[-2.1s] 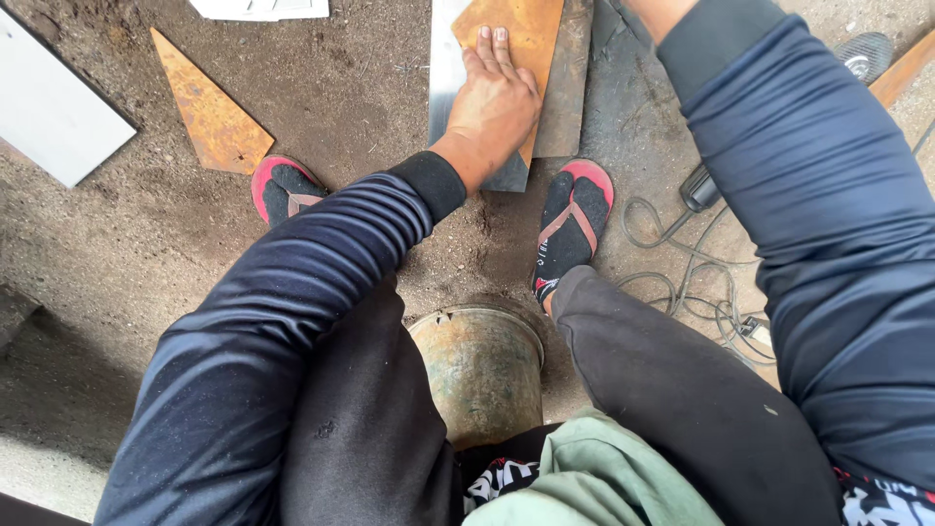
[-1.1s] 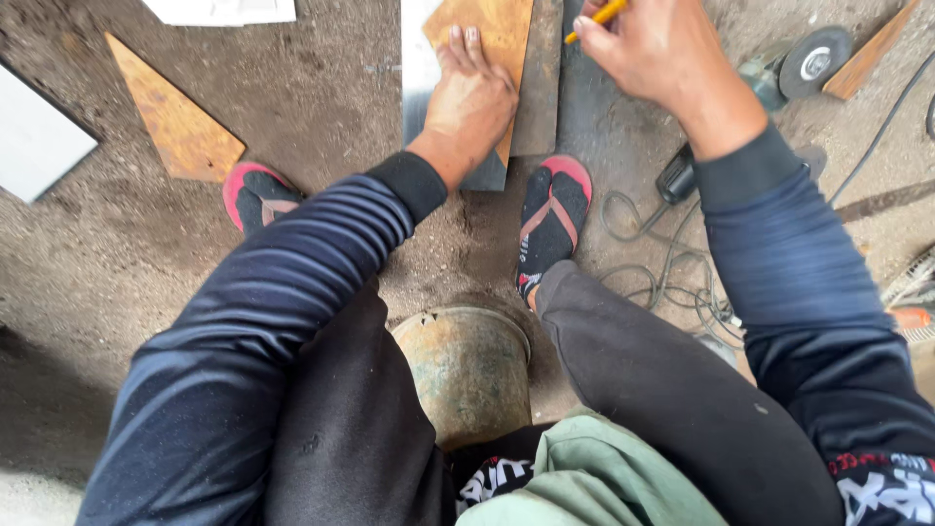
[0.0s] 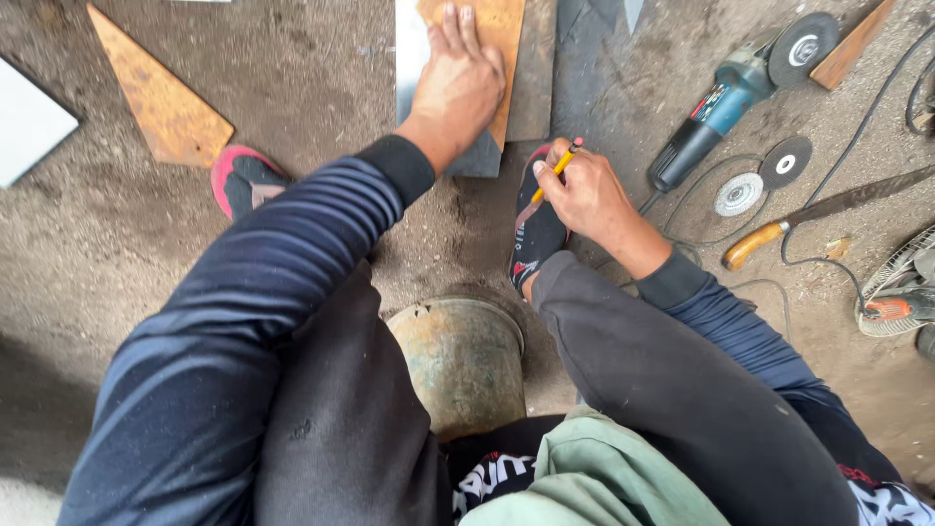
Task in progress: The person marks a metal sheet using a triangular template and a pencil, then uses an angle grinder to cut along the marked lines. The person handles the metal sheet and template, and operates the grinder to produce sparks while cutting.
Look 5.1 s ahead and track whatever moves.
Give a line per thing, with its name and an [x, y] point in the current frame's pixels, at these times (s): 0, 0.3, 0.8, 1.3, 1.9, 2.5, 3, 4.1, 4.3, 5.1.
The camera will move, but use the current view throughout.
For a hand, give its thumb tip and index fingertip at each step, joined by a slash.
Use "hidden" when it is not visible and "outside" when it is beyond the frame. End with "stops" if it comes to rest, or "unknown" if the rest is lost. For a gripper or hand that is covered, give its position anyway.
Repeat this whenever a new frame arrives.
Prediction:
yellow pencil: [555, 171] [527, 135] [513, 132] [636, 137] [887, 132] [798, 116] hidden [678, 46] outside outside
rusty orange kite-shaped template: [488, 32] [489, 24] [473, 36] [537, 28] outside hidden hidden hidden hidden hidden
rusty orange triangular template: [164, 102] [164, 102] [164, 102] [164, 102] [164, 102] [151, 71] [179, 75] [623, 3] outside outside
long metal sheet with a dark end: [413, 56] [413, 56] [413, 56] outside outside [472, 21] [472, 21] [454, 6] [462, 30] [477, 55]
left hand: [484, 72]/[469, 54] [480, 81]/[467, 56] [402, 88]/[369, 60] [395, 129]/[383, 129] [395, 122]/[394, 133] [203, 89]/[208, 92] [189, 79]/[135, 93] [418, 111]/[415, 114] [436, 135]/[434, 146] [459, 119]/[446, 114]
right hand: [536, 173]/[550, 176] [516, 138]/[531, 156] [494, 145]/[501, 161] [621, 127]/[617, 132] outside/[922, 91] [855, 65]/[817, 82] unknown

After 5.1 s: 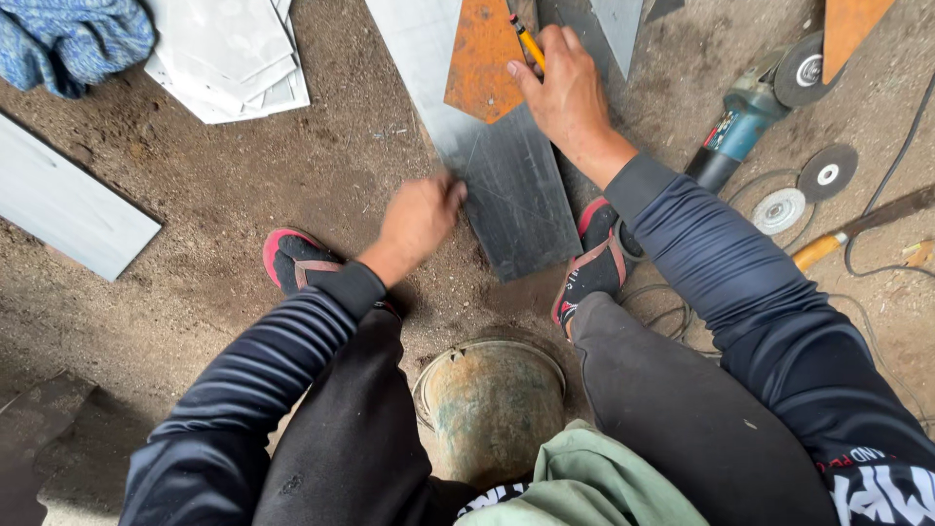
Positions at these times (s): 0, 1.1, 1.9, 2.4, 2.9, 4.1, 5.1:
left hand: [461, 189]/[450, 186] [454, 99]/[448, 50] stops

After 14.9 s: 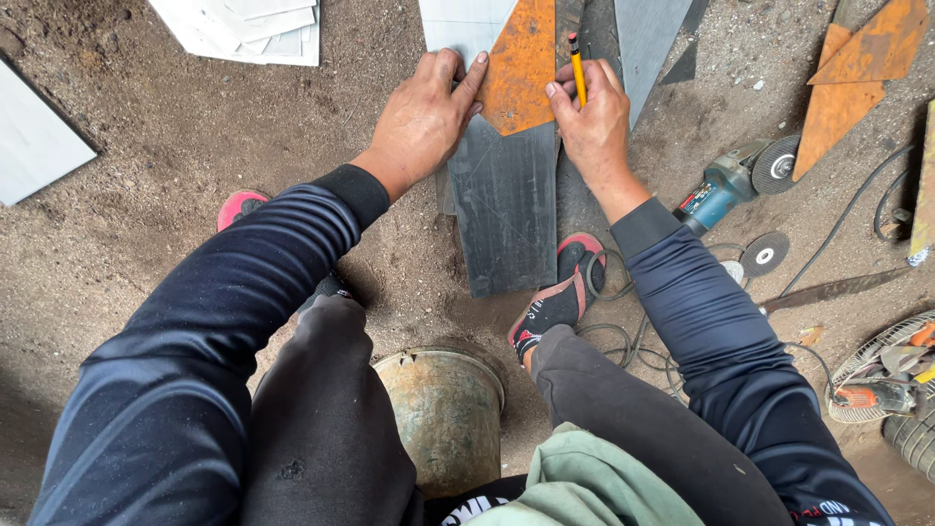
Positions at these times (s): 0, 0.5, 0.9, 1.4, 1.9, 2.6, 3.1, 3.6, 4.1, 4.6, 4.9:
yellow pencil: [579, 75] [577, 75] [574, 77] [570, 74] [566, 86] [557, 95] [552, 83] [553, 82] [571, 81] [582, 84] [583, 85]
right hand: [551, 85]/[561, 82] [550, 84]/[560, 80] [550, 86]/[562, 90] [548, 88]/[562, 88] [555, 93]/[559, 87] [548, 106]/[557, 102] [542, 99]/[557, 98] [544, 98]/[557, 97] [551, 91]/[563, 89] [555, 91]/[568, 93] [557, 92]/[569, 93]

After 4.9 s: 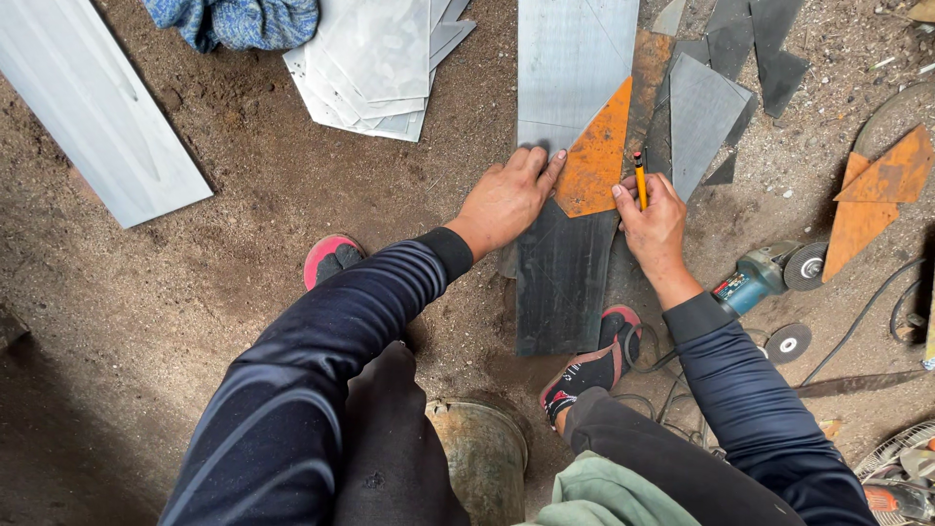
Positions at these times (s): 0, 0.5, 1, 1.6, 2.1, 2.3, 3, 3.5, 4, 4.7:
yellow pencil: [640, 184] [640, 182] [636, 183] [630, 186] [617, 189] stops
rusty orange triangular template: [596, 159] [596, 159] [590, 174] [585, 181] stops
right hand: [617, 187]/[626, 189] [616, 187]/[626, 189] [614, 189]/[626, 192] [607, 195]/[621, 195] [596, 203]/[614, 195] [596, 201]/[614, 184] stops

